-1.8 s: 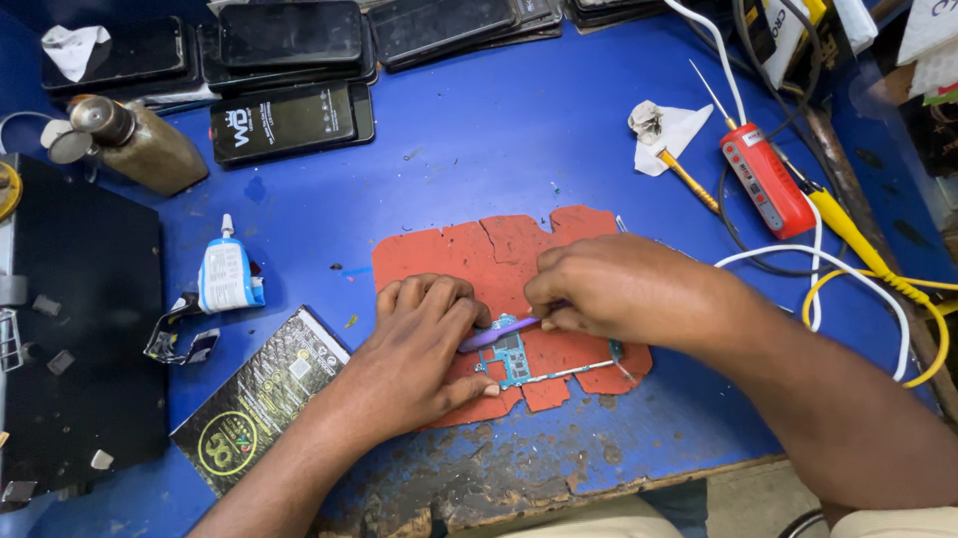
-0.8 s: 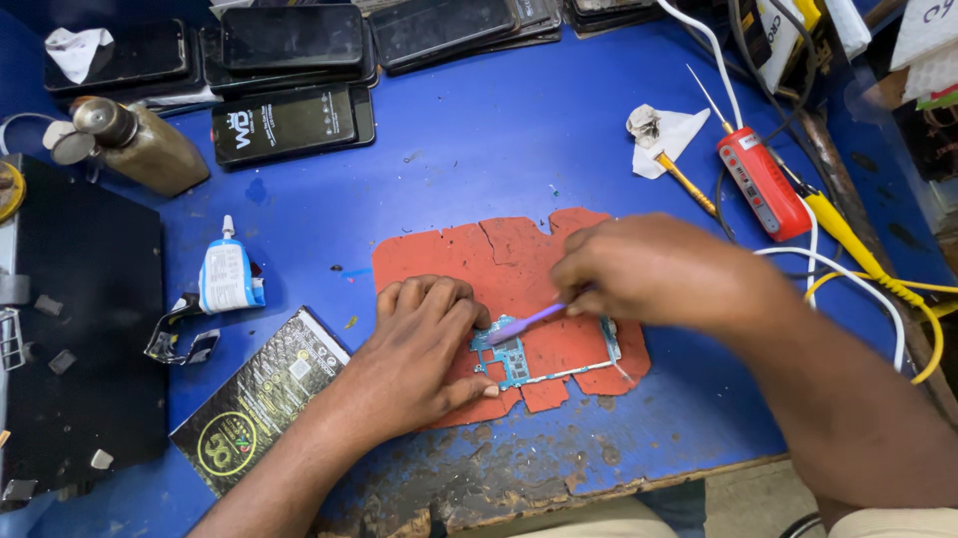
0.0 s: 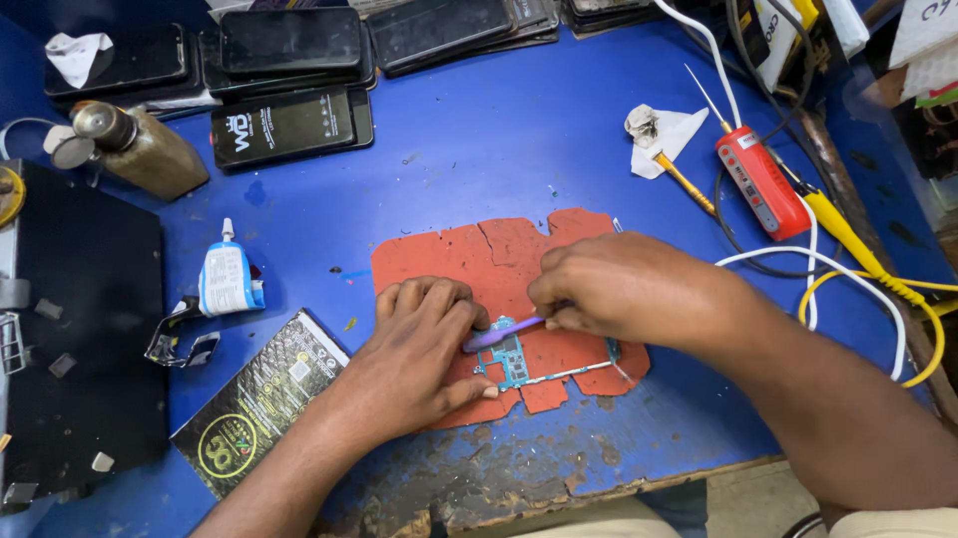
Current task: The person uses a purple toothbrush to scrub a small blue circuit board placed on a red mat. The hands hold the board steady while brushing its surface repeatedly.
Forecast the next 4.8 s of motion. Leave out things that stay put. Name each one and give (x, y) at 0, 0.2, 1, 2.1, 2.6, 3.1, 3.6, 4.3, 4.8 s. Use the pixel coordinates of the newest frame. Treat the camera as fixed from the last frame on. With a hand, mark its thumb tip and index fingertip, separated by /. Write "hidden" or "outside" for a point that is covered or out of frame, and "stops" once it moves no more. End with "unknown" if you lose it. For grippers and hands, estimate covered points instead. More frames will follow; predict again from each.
purple toothbrush: (522, 324) (566, 306) (528, 321) (523, 326) (545, 316) (530, 320) (526, 326) (521, 327) (558, 314)
right hand: (567, 323)/(562, 309) (581, 318)/(586, 305) (573, 323)/(561, 308) (569, 324)/(561, 310) (578, 327)/(564, 309) (570, 323)/(553, 312) (575, 324)/(560, 315) (570, 325)/(560, 315) (582, 325)/(584, 309)

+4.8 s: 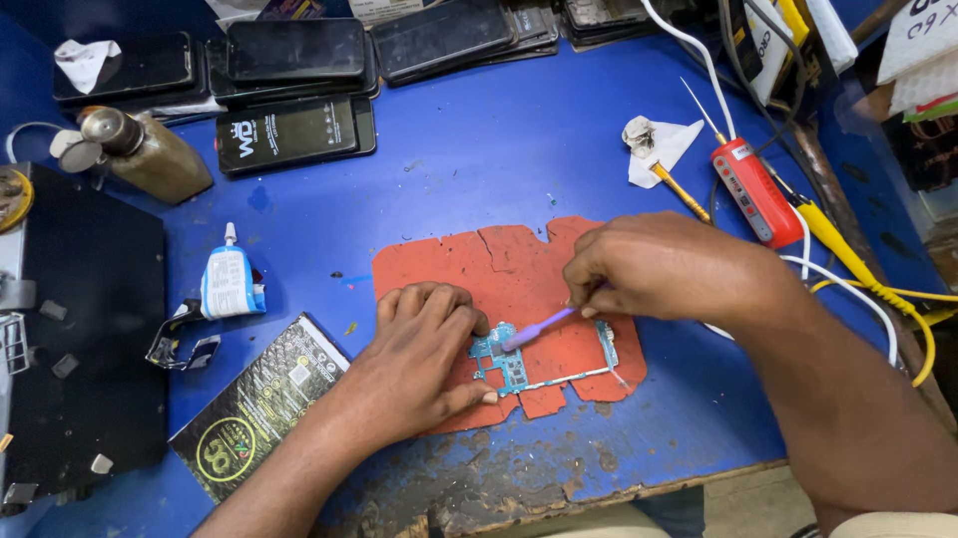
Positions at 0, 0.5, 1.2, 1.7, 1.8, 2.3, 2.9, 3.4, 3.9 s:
purple toothbrush: (557, 318) (522, 334) (524, 326) (544, 320) (536, 312) (524, 327) (510, 329) (543, 318) (514, 323)
right hand: (580, 329)/(583, 314) (568, 331)/(559, 321) (569, 327)/(564, 312) (572, 328)/(557, 313) (571, 320)/(548, 306) (569, 327)/(547, 318) (556, 331)/(542, 318) (565, 331)/(557, 315) (553, 322)/(541, 310)

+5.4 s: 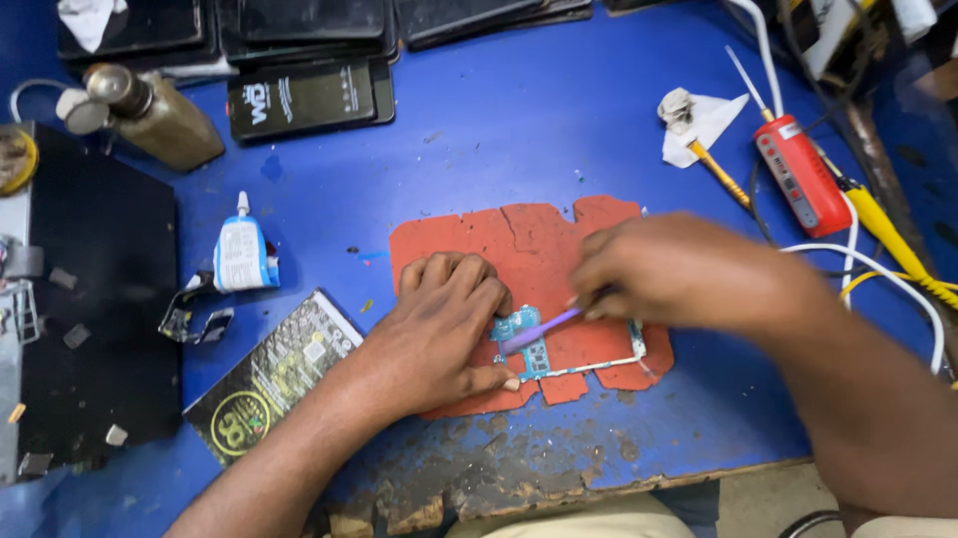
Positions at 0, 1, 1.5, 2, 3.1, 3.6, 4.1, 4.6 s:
purple toothbrush: (557, 321) (542, 315) (567, 303) (536, 316) (540, 316) (566, 304) (534, 318) (569, 305)

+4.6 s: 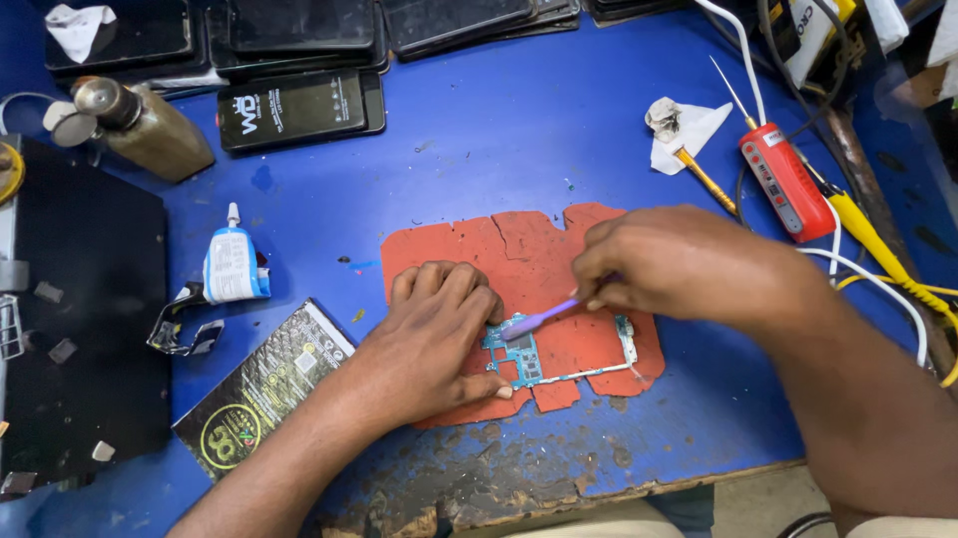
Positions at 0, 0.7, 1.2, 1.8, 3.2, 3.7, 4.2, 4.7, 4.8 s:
purple toothbrush: (560, 309) (562, 309) (532, 315) (553, 308) (558, 309) (528, 321) (562, 310) (528, 320) (542, 314)

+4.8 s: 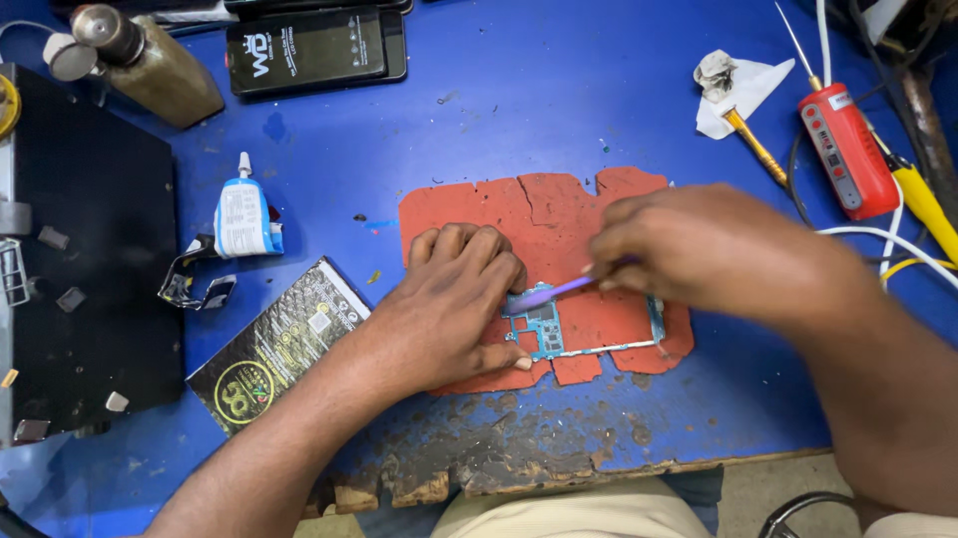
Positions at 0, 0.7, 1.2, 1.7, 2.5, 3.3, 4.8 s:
purple toothbrush: (567, 287) (577, 286) (572, 300) (582, 305) (563, 303) (548, 302) (578, 278)

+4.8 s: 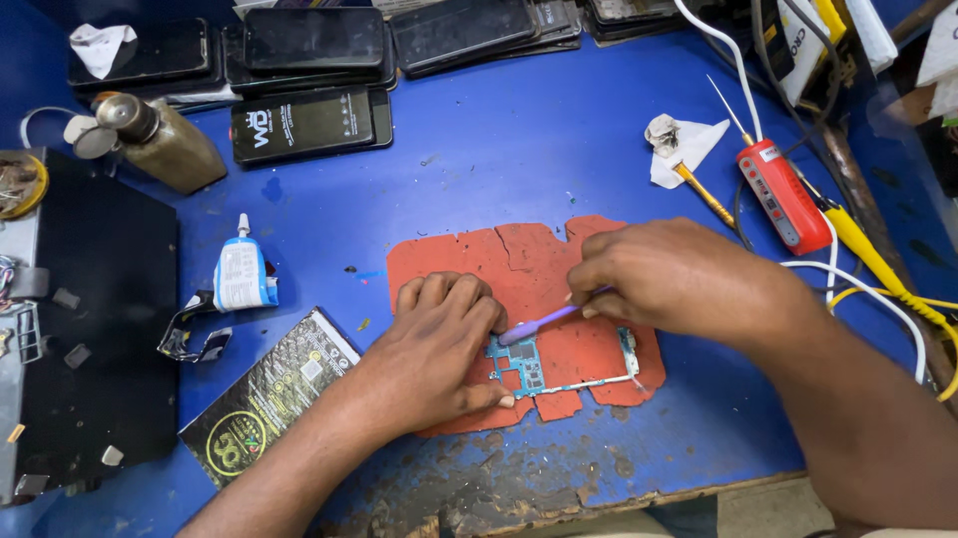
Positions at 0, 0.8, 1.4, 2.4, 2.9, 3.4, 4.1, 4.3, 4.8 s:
purple toothbrush: (555, 317) (543, 320) (550, 316) (537, 325) (554, 316) (528, 330) (531, 328) (557, 318) (529, 330)

